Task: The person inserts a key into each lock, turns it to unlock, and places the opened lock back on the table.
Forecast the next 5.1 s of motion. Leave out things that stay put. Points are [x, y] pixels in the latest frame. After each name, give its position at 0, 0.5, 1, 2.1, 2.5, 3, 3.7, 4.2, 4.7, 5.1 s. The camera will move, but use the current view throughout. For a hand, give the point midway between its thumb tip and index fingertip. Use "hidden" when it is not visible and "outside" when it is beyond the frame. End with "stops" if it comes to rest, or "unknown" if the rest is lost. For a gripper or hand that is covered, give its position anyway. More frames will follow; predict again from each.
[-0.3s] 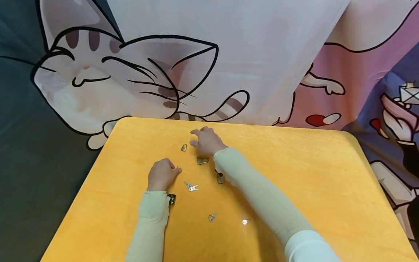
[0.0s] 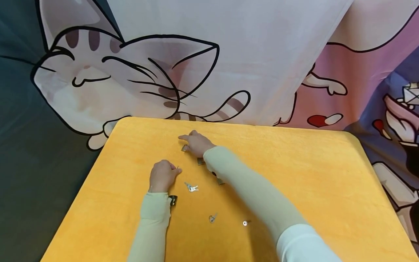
small brass padlock: [185, 148] [184, 149] hidden [203, 143] [219, 147] [226, 152] stops
small single key: [179, 168] [179, 168] [179, 169] [187, 147] [209, 149] [219, 152] stops
left hand: [177, 172] [177, 172] [177, 173] [185, 147] [207, 148] [217, 153] stops
right hand: [179, 143] [180, 148] [184, 150] [200, 143] [216, 148] [224, 153] stops

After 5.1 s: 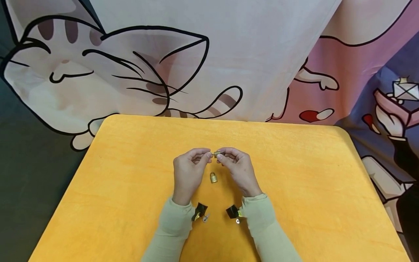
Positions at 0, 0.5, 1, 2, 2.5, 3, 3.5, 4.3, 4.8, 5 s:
left hand: [211, 152] [211, 152] [212, 153] [213, 158] [213, 156] [214, 158] [213, 158] [214, 160] stops

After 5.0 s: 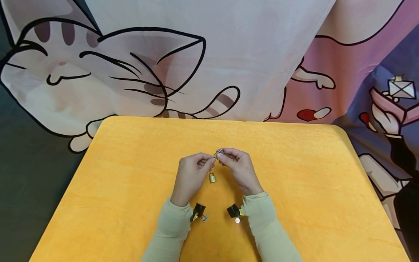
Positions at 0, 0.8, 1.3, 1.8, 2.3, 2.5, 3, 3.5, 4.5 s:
small brass padlock: [218, 153] [218, 154] [218, 154] [218, 153] [218, 152] [218, 152] [218, 153] [216, 154] [184, 141]
small single key: [214, 156] [213, 158] [214, 158] [214, 158] [213, 158] [214, 158] [214, 158] [212, 158] [179, 146]
left hand: [214, 160] [213, 163] [213, 163] [214, 162] [214, 162] [214, 162] [213, 161] [213, 158] [182, 143]

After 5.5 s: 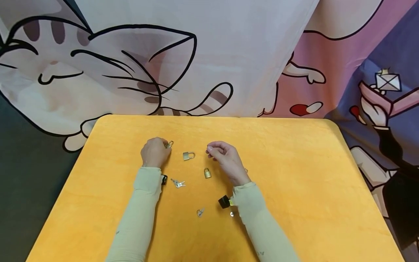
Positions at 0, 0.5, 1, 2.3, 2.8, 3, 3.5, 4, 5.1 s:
larger brass padlock: [189, 156] [189, 156] [187, 155] [197, 155] [204, 157] [206, 157] [211, 151] [216, 148] [214, 148]
bunch of silver keys: [178, 183] [178, 183] [178, 183] [181, 184] [178, 185] [177, 180] [183, 156] [192, 153] [203, 154]
left hand: [166, 146] [172, 152] [180, 178] [174, 184] [173, 183] [172, 174] [184, 158] [199, 150] [204, 155]
right hand: [207, 148] [190, 146] [183, 149] [192, 156] [200, 159] [202, 158] [209, 152] [213, 147] [212, 148]

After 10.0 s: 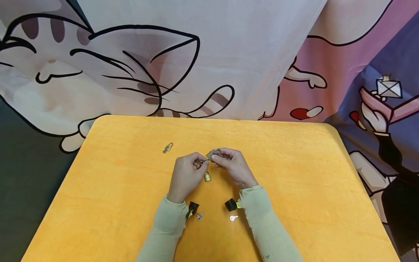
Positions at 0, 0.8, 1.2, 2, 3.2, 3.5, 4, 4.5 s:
larger brass padlock: [212, 154] [211, 155] [212, 155] [211, 155] [211, 155] [210, 155] [210, 153] [192, 149]
bunch of silver keys: [202, 162] [204, 163] [204, 164] [204, 164] [205, 163] [204, 163] [205, 161] [186, 157]
left hand: [207, 163] [207, 165] [207, 165] [206, 166] [206, 165] [206, 167] [199, 165] [173, 164]
right hand: [211, 156] [210, 156] [210, 157] [210, 157] [210, 156] [210, 155] [209, 150] [189, 148]

